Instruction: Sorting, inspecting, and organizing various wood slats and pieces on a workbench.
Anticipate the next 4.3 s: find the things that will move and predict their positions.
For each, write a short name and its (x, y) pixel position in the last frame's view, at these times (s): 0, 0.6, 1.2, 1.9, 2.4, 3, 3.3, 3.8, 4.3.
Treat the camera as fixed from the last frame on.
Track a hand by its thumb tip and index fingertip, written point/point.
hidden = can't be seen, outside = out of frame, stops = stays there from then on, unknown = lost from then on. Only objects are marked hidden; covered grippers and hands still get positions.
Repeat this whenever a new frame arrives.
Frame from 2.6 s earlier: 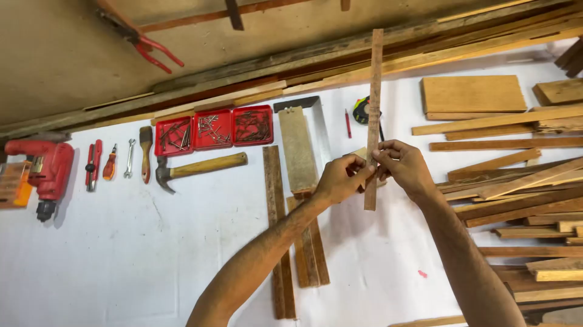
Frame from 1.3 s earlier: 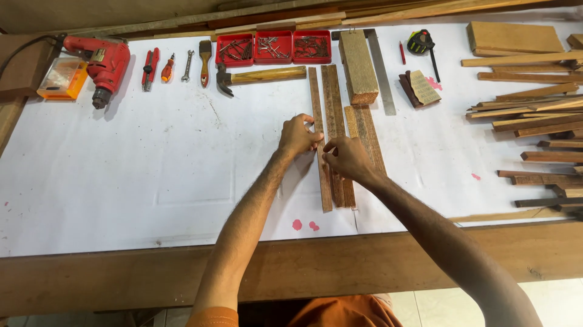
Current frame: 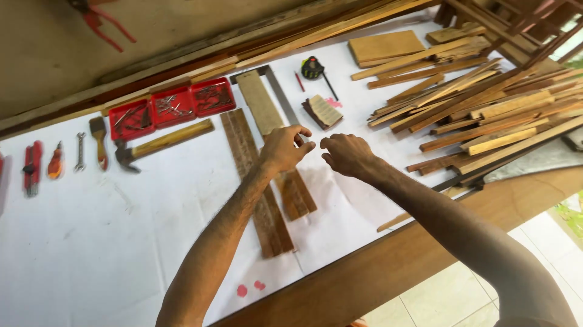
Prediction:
long orange-brown wood slat: (424, 73) (424, 73) (424, 73) (418, 63) (416, 62) (420, 54) (420, 54) (420, 54) hidden
pale wood slat: hidden hidden hidden hidden hidden hidden (430, 74) (422, 64) (416, 63)
left hand: (314, 145)/(309, 137) (377, 107)/(373, 102) (397, 93)/(390, 87) (378, 85)/(377, 72) (377, 76)/(377, 76) (400, 99)/(396, 89) (401, 90)/(396, 91) (370, 74)/(367, 79) (389, 81)/(382, 68)
right hand: (325, 157)/(325, 148) (391, 104)/(392, 103) (416, 82)/(422, 79) (422, 79)/(424, 76) (426, 72)/(430, 67) (435, 83)/(432, 77) (436, 80)/(431, 74) (440, 77)/(441, 76) (435, 81)/(432, 78)

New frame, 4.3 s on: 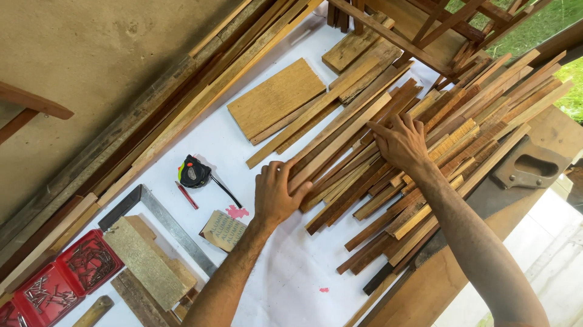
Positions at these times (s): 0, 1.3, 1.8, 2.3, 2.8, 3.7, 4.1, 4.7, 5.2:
light brown thin wood slat: hidden hidden hidden (357, 152) (366, 138) (272, 172) (210, 224) (155, 309) outside
dark reddish wood slat: (353, 156) (359, 127) (357, 130) (348, 138) hidden hidden hidden hidden hidden
left hand: (309, 184)/(294, 161) (322, 191)/(318, 178) (308, 182)/(307, 168) (321, 191)/(314, 173) (305, 174)/(301, 171) (207, 186)/(197, 175) (146, 240)/(132, 222) (122, 308)/(128, 292) outside
right hand: (374, 135)/(370, 125) (379, 132)/(371, 123) (389, 135)/(384, 128) (390, 132)/(384, 124) (390, 123)/(386, 118) (328, 168)/(326, 144) (282, 202)/(274, 182) (199, 298)/(199, 283) outside

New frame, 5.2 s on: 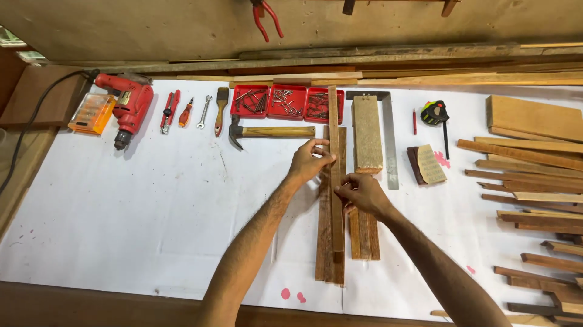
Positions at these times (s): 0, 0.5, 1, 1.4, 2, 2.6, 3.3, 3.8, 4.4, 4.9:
light brown thin wood slat: (335, 173) (320, 205) (326, 203) (328, 200) (336, 194) (330, 209) stops
left hand: (334, 157)/(328, 144) (329, 193)/(316, 169) (335, 188)/(322, 178) (333, 185)/(324, 179) (339, 176)/(332, 172) (450, 174)/(447, 167) outside outside outside (572, 180)/outside
right hand: (338, 188)/(340, 189) (317, 226)/(324, 200) (334, 221)/(337, 202) (344, 213)/(345, 200) (350, 210)/(350, 200) (466, 190)/(468, 176) outside outside outside outside

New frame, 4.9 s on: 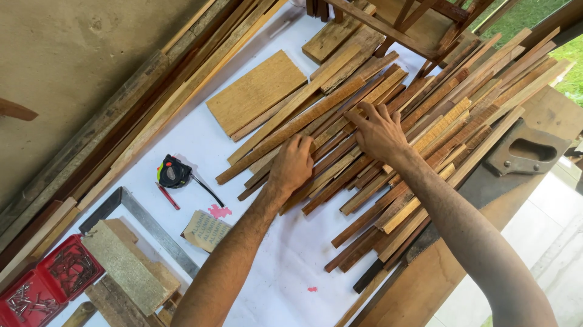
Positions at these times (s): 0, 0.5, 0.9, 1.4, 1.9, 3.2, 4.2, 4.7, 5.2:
golden-brown wood slat: hidden hidden (338, 119) (331, 120) (254, 167) outside outside outside outside
left hand: (309, 156)/(309, 137) (298, 167)/(304, 141) (301, 163)/(303, 141) (287, 154)/(284, 147) (178, 194)/(124, 178) outside outside outside outside
right hand: (360, 131)/(347, 114) (345, 124)/(342, 115) (339, 128)/(343, 112) (343, 120)/(339, 110) (257, 196)/(259, 183) outside outside outside outside

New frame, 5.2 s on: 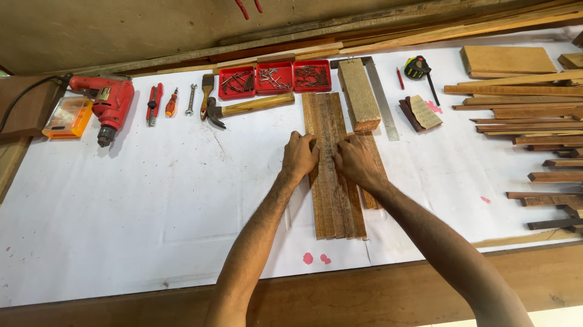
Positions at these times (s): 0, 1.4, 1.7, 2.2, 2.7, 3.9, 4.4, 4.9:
bunch of wood slats: hidden hidden hidden (505, 101) (505, 101) (505, 101) (512, 96) (522, 88)
left hand: (317, 148)/(313, 138) (416, 120)/(416, 109) (468, 117)/(467, 107) (502, 104)/(506, 94) (538, 95)/(548, 81) (559, 104)/(560, 105) (539, 77)/(550, 69) (546, 88)/(548, 57)
right hand: (335, 156)/(339, 154) (428, 135)/(428, 115) (494, 127)/(493, 120) (518, 109)/(523, 102) outside outside (568, 96)/(565, 106) (547, 95)/(558, 100)

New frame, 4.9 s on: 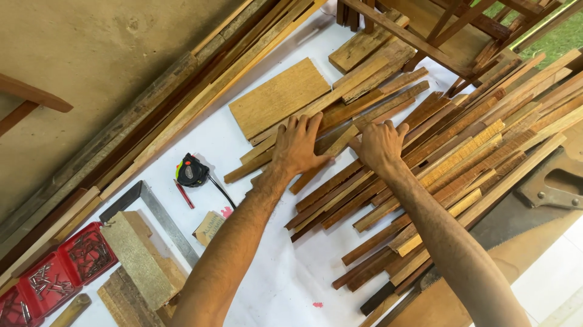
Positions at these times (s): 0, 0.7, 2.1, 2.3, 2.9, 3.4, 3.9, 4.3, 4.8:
short light wood slat: hidden hidden (408, 109) (401, 111) (376, 117) (301, 153) (193, 225) (134, 274) (173, 291)
bunch of wood slats: (328, 127) (338, 135) (334, 130) (332, 125) (336, 121) (351, 102) stops
left hand: (335, 160)/(319, 113) (327, 173)/(310, 144) (329, 145)/(325, 142) (325, 135)/(320, 125) (328, 126)/(324, 117) (299, 169)/(298, 159) (194, 231)/(199, 228) (137, 277)/(141, 273) (169, 298)/(171, 295)
right hand: (348, 143)/(364, 139) (358, 145)/(372, 148) (390, 113)/(404, 116) (388, 116)/(397, 120) (369, 126)/(386, 110) (301, 171)/(308, 147) (192, 248)/(196, 220) (132, 298)/(136, 267) (180, 302)/(184, 286)

